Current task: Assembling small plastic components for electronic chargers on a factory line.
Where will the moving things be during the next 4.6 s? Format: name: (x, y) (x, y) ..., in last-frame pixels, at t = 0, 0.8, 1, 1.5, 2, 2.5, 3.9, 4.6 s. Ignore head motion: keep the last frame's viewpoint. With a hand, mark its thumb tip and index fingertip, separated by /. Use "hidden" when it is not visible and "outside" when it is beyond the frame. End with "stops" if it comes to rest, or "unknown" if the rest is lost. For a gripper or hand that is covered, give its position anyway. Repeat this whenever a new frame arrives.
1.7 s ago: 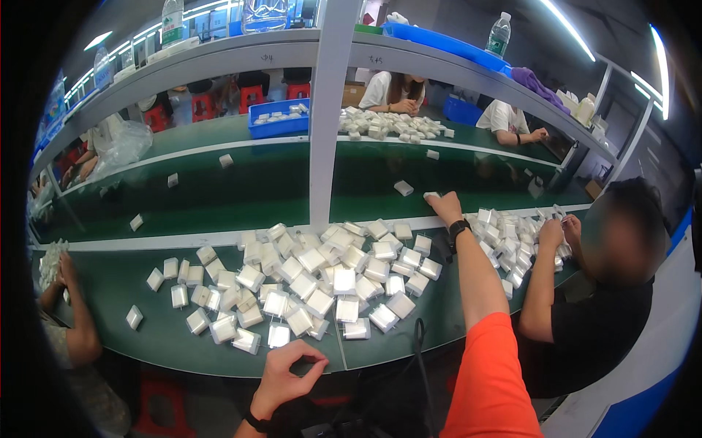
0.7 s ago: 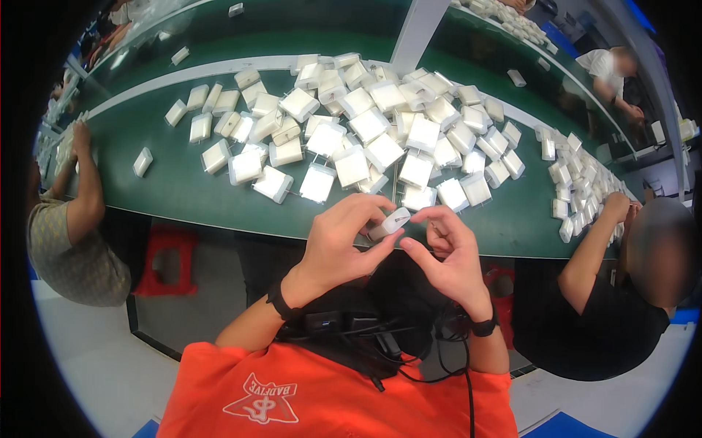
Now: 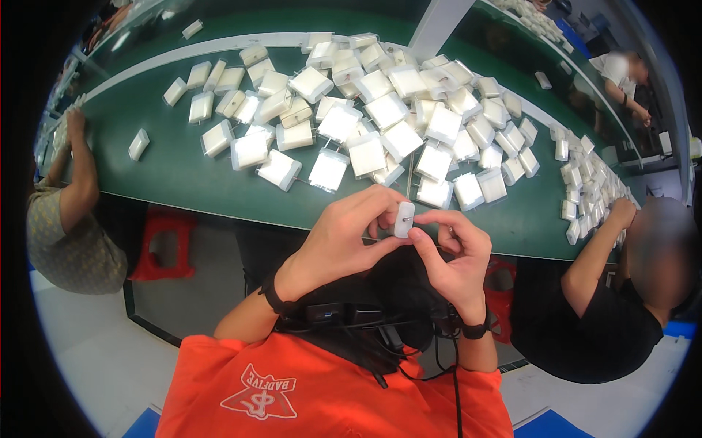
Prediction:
left hand: (400, 238)/(402, 213) (401, 238)/(405, 210) (401, 240)/(404, 213) (401, 249)/(411, 205) (403, 248)/(416, 209) stops
right hand: (411, 233)/(419, 216) (418, 227)/(423, 215) (419, 222)/(423, 212) (415, 217)/(421, 208) (451, 207)/(436, 206) (446, 211)/(444, 206) (440, 211)/(437, 211) (439, 212)/(438, 214)

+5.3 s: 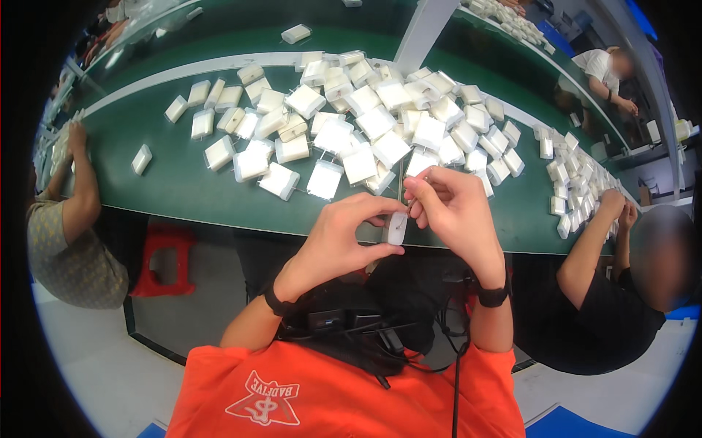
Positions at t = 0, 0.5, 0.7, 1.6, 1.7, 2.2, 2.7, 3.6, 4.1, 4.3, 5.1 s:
thin metal pick tool: (408, 203) hidden hidden hidden hidden (447, 209) (425, 215) (422, 215) (427, 217) (428, 218) (435, 220)
right hand: (407, 191)/(407, 197) (403, 233)/(406, 223) (403, 227)/(402, 222) (398, 222)/(410, 204) (402, 223)/(412, 208) (446, 206)/(440, 204) (426, 209)/(424, 209) (430, 209)/(425, 214) (412, 201)/(414, 204) (412, 199)/(411, 203) (442, 215)/(436, 217)

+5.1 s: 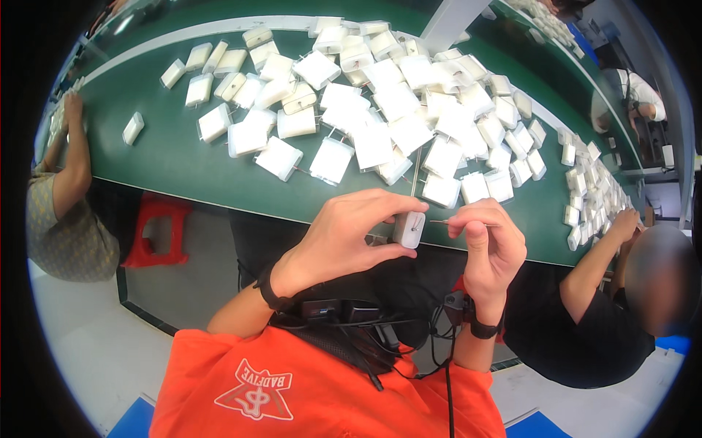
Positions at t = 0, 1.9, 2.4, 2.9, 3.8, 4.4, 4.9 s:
left hand: (407, 247)/(424, 205) (407, 247)/(420, 208) (409, 248)/(420, 202) (407, 246)/(418, 208) (409, 251)/(415, 200) stops
right hand: (460, 217)/(453, 218) (461, 222)/(444, 223) (452, 210)/(450, 205) (418, 217)/(421, 209) (426, 214)/(425, 207) (426, 209)/(431, 205) (416, 218)/(421, 211)

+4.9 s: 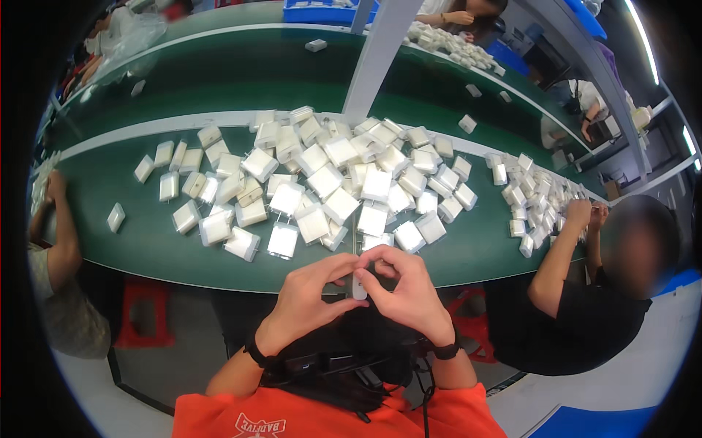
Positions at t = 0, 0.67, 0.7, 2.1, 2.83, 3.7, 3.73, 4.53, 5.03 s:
left hand: (363, 301)/(356, 254) (366, 299)/(366, 259) (365, 298)/(365, 259) (363, 300)/(366, 263) (363, 300)/(366, 263) (364, 300)/(367, 264) (364, 300)/(367, 264) (362, 300)/(360, 258) (362, 300)/(350, 258)
right hand: (362, 270)/(364, 264) (407, 254)/(394, 256) (407, 254)/(395, 255) (399, 260)/(389, 262) (399, 259)/(389, 261) (396, 258)/(388, 260) (396, 259)/(388, 261) (384, 235)/(381, 241) (381, 260)/(379, 258)

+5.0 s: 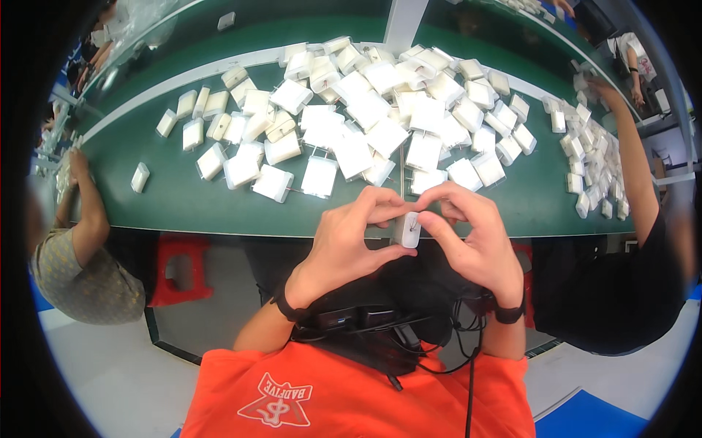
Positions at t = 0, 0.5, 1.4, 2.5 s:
left hand: (407, 250)/(395, 201) (402, 249)/(392, 202) (408, 249)/(412, 205) (407, 250)/(413, 207)
right hand: (432, 204)/(429, 203) (408, 219)/(417, 216) (446, 195)/(434, 198) (438, 204)/(434, 201)

